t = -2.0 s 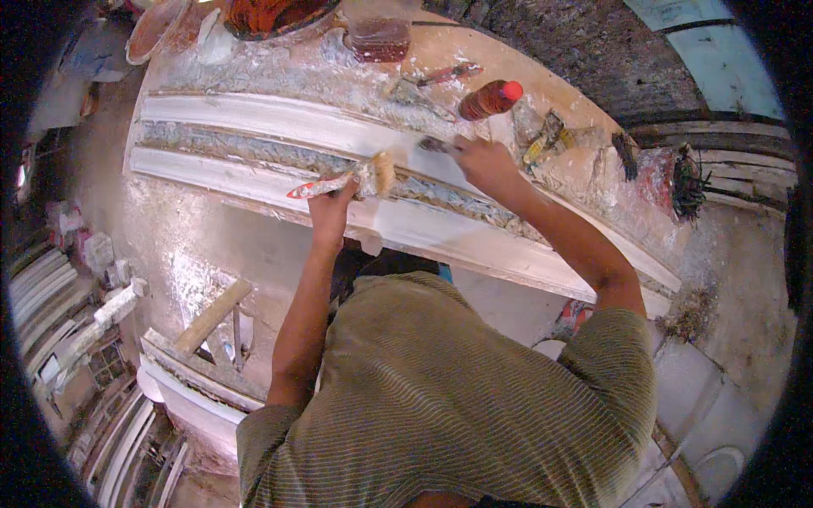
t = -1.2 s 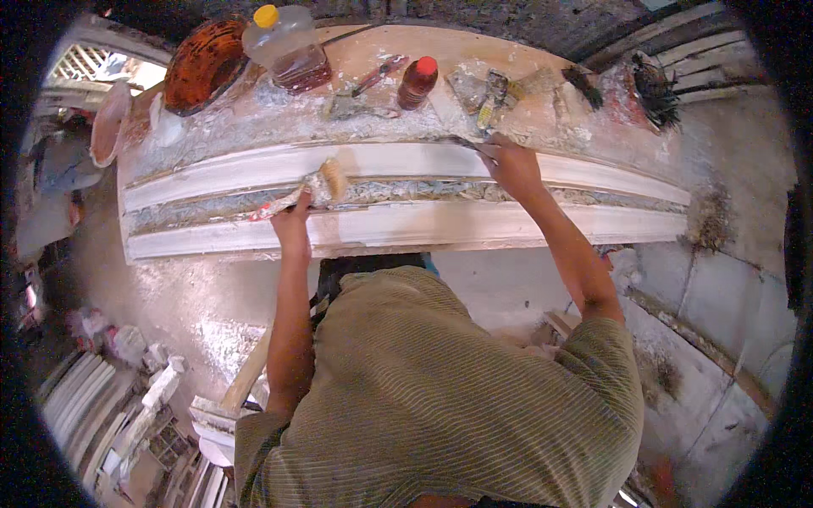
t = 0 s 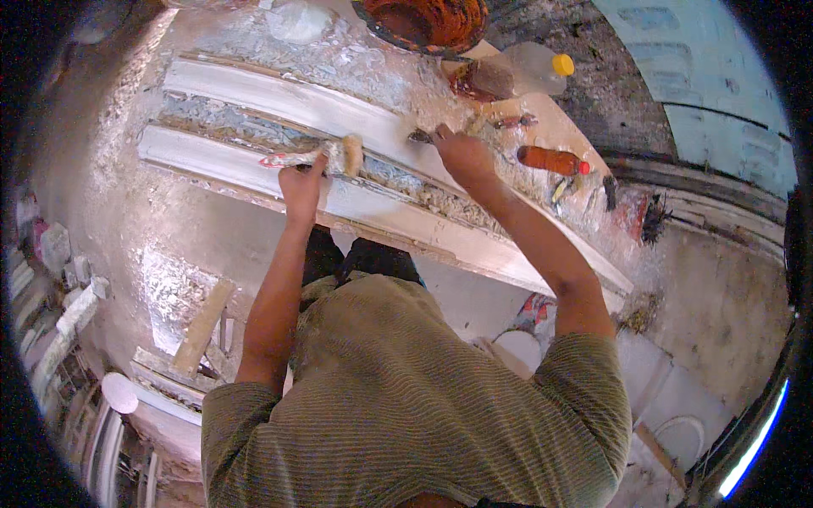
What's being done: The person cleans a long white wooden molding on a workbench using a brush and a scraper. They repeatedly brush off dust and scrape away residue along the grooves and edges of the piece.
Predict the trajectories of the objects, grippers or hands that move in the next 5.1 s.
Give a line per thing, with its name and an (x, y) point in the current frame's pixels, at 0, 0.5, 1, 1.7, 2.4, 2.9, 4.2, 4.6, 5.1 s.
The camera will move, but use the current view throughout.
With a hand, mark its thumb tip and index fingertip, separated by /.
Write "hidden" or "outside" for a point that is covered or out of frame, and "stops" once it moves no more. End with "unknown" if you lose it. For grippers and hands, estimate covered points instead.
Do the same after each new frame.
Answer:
paintbrush with red and white handle: (320, 157) (319, 153) (315, 158) (308, 161) (259, 149) (241, 146) (188, 113) (228, 107) (237, 126)
small metal scraper: (424, 137) (459, 157) (412, 131) (419, 136) (297, 85) (314, 89) (401, 134) (350, 93) (460, 159)
left hand: (326, 156)/(321, 158) (322, 153)/(314, 149) (319, 159)/(311, 158) (308, 159)/(304, 161) (260, 147)/(257, 147) (241, 143)/(240, 144) (189, 111)/(184, 103) (228, 103)/(223, 94) (235, 128)/(227, 118)
right hand: (455, 151)/(443, 138) (483, 177)/(478, 165) (439, 149)/(436, 143) (437, 145)/(434, 138) (327, 97)/(328, 91) (335, 99)/(331, 90) (405, 149)/(409, 146) (362, 109)/(370, 105) (472, 175)/(474, 169)

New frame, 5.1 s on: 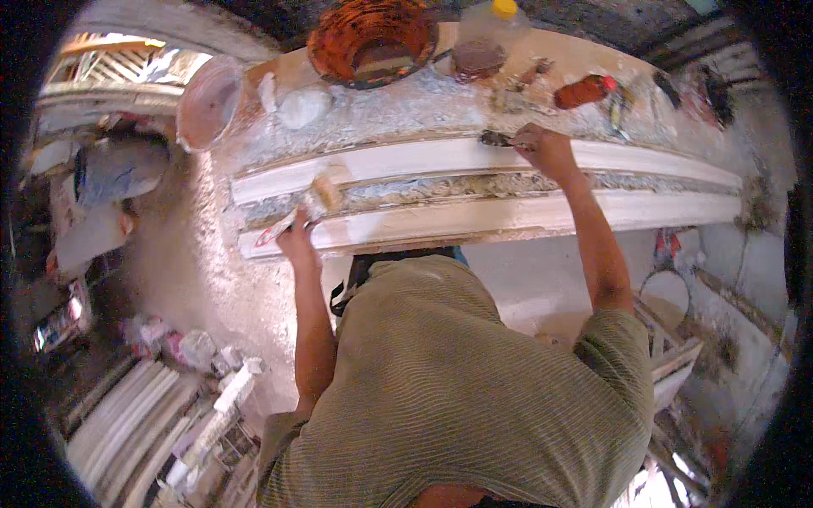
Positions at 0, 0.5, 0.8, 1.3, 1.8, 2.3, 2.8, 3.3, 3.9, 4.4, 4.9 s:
paintbrush with red and white handle: (305, 208) (368, 137) (369, 127) (371, 119) (395, 114) (265, 222) (233, 255) (293, 257) (373, 184) (439, 127) (367, 177)
small metal scraper: (500, 140) (420, 160) (420, 168) (319, 163) (376, 96) (280, 201) (234, 237) (286, 247) (252, 219) (243, 237) (251, 207)
left hand: (304, 210)/(296, 205) (369, 136)/(361, 132) (369, 138)/(354, 130) (243, 236)/(241, 233) (259, 252)/(253, 247) (250, 256)/(249, 241) (252, 236)/(269, 226) (283, 241)/(294, 215) (257, 240)/(261, 233) (246, 259)/(244, 250) (243, 225)/(242, 221)
right hand: (518, 148)/(518, 142) (439, 169)/(436, 157) (435, 179)/(436, 167) (343, 175)/(350, 165) (385, 109)/(395, 94) (282, 222)/(287, 204) (252, 269)/(249, 244) (299, 261)/(313, 241) (375, 181)/(374, 164) (428, 124)/(430, 118) (375, 172)/(378, 163)

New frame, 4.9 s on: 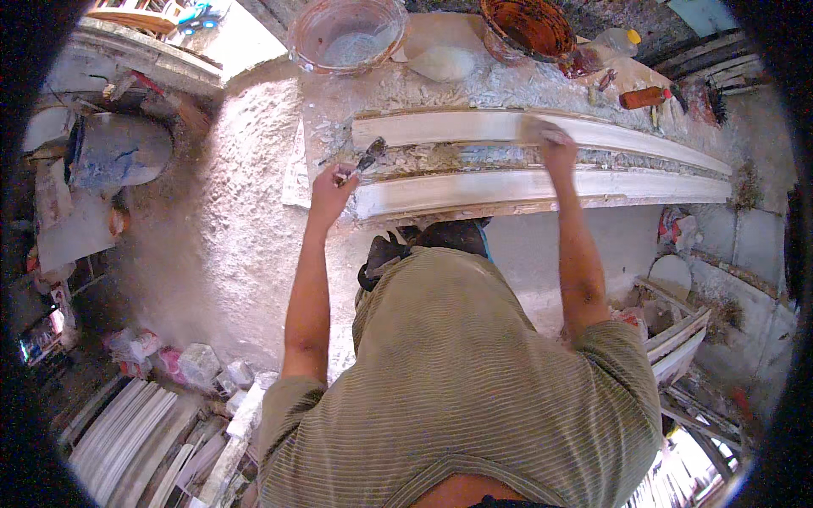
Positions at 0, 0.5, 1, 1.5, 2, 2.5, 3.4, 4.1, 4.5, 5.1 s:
paintbrush with red and white handle: (541, 131) (426, 96) (494, 123) (496, 118) (556, 135) (598, 121) (656, 156) (609, 165) (487, 174) (430, 193)
small metal scraper: (368, 157) (370, 130) (382, 114) (387, 136) (482, 126) (539, 121) (580, 120) (474, 155) (378, 201) (398, 253)
left hand: (354, 179)/(350, 175) (363, 147)/(356, 139) (365, 128)/(360, 120) (383, 150)/(379, 147) (468, 141)/(463, 140) (535, 135)/(528, 132) (575, 129)/(569, 123) (470, 173)/(465, 173) (385, 219)/(381, 216) (398, 274)/(395, 273)
right hand: (526, 132)/(527, 125) (416, 103)/(417, 90) (487, 127)/(490, 118) (507, 123)/(516, 123) (545, 138)/(546, 131) (582, 126)/(579, 120) (643, 162)/(643, 157) (597, 166)/(596, 164) (491, 170)/(493, 161) (422, 190)/(419, 181)

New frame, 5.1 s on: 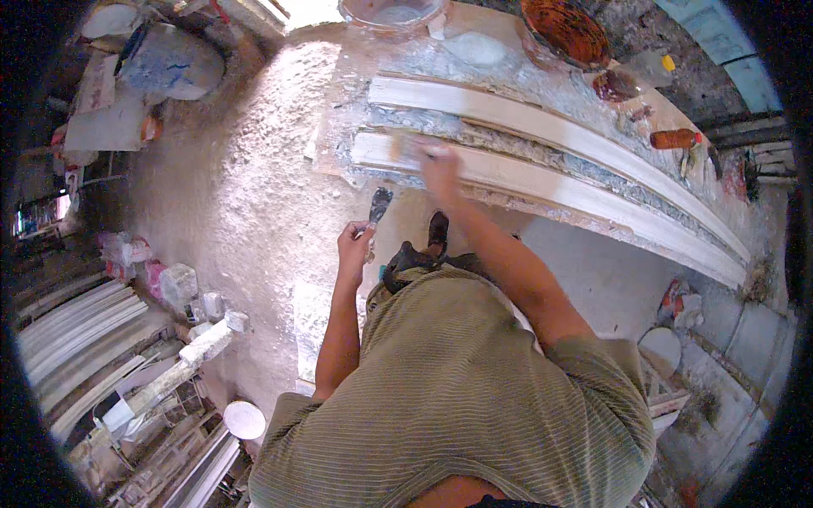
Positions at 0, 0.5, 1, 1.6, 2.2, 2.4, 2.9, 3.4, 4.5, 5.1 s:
paintbrush with red and white handle: (418, 149) (575, 209) (636, 233) (623, 248) (628, 248) (627, 246) (636, 242) (654, 257) (663, 254) (693, 224)
small metal scraper: (379, 207) (413, 161) (576, 203) (606, 213) (625, 222) (618, 218) (646, 225) (652, 231) (673, 238) (621, 198)
left hand: (373, 227)/(371, 226) (404, 184)/(402, 182) (561, 206)/(561, 198) (597, 219)/(597, 211) (614, 226)/(613, 219) (612, 226)/(609, 218) (635, 230)/(633, 222) (644, 237)/(641, 228) (668, 242)/(666, 235) (613, 202)/(616, 195)
right hand: (417, 151)/(418, 144) (582, 215)/(578, 207) (633, 240)/(634, 235) (624, 249)/(627, 243) (635, 249)/(634, 240) (636, 245)/(632, 235) (646, 232)/(639, 222) (666, 253)/(665, 246) (669, 245)/(663, 241) (696, 220)/(695, 212)

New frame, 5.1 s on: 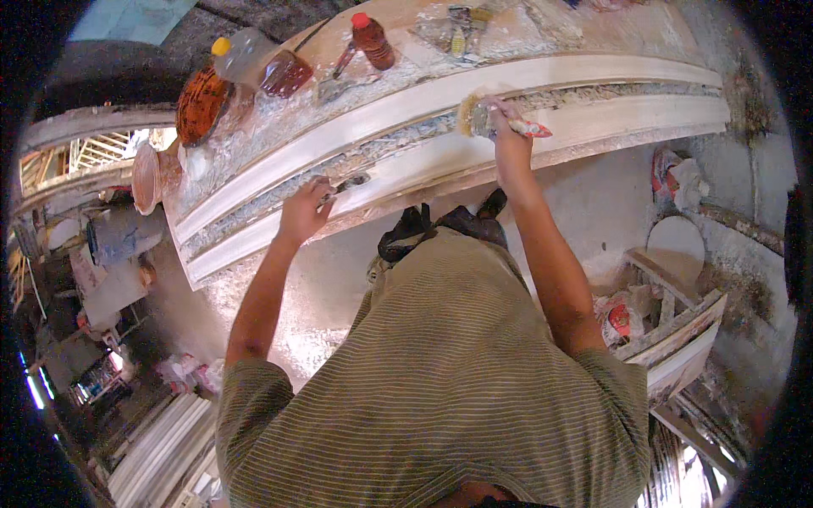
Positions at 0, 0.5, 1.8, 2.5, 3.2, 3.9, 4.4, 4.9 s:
paintbrush with red and white handle: (498, 121) (539, 163) (587, 203) (607, 210) (542, 102) (567, 113) (567, 165) (598, 118)
small metal scraper: (349, 184) (390, 161) (504, 124) (532, 110) (314, 192) (416, 146) (457, 132) (484, 133)
left hand: (334, 199)/(334, 189) (367, 168)/(371, 156) (478, 130)/(475, 122) (513, 115)/(511, 106) (318, 213)/(313, 211) (409, 160)/(403, 156) (455, 145)/(446, 142) (492, 138)/(488, 128)
right hand: (497, 111)/(491, 101) (540, 154)/(539, 140) (600, 196)/(595, 186) (616, 204)/(611, 196) (531, 115)/(529, 101) (564, 118)/(565, 110) (565, 163)/(565, 157) (593, 119)/(592, 113)

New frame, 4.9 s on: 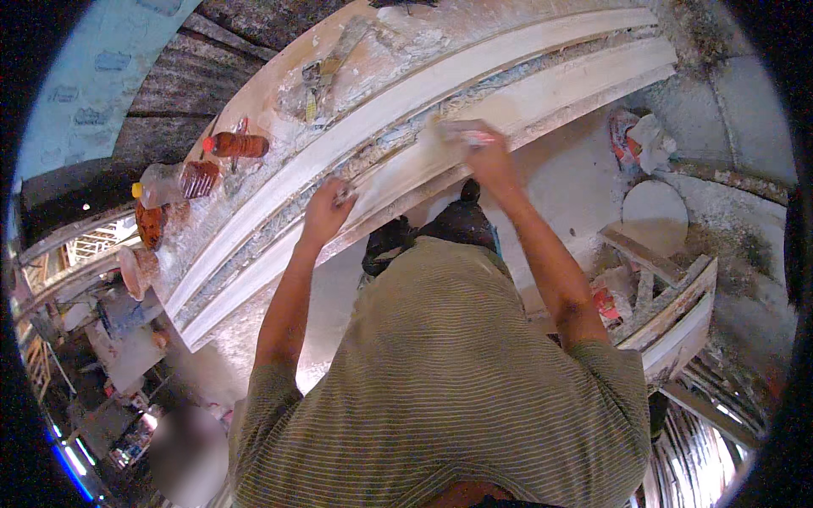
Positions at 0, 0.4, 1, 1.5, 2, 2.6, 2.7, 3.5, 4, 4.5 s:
paintbrush with red and white handle: (460, 135) (558, 99) (530, 145) (527, 154) (531, 150) (550, 153) (550, 150) (566, 150) (592, 147) (614, 87)
small metal scraper: (346, 193) (385, 172) (394, 159) (415, 141) (413, 148) (438, 132) (443, 129) (495, 102) (553, 74) (549, 78)
left hand: (354, 195)/(349, 186) (368, 188)/(365, 179) (382, 161)/(381, 154) (395, 155)/(393, 147) (399, 159)/(398, 151) (423, 140)/(420, 132) (426, 135)/(424, 128) (480, 105)/(477, 98) (532, 77)/(528, 75) (536, 83)/(530, 75)
right hand: (451, 139)/(453, 130) (555, 94)/(558, 89) (532, 140)/(534, 134) (526, 152)/(528, 146) (531, 150)/(532, 143) (552, 151)/(551, 146) (552, 148)/(550, 144) (569, 147)/(569, 142) (594, 143)/(593, 139) (614, 86)/(615, 88)

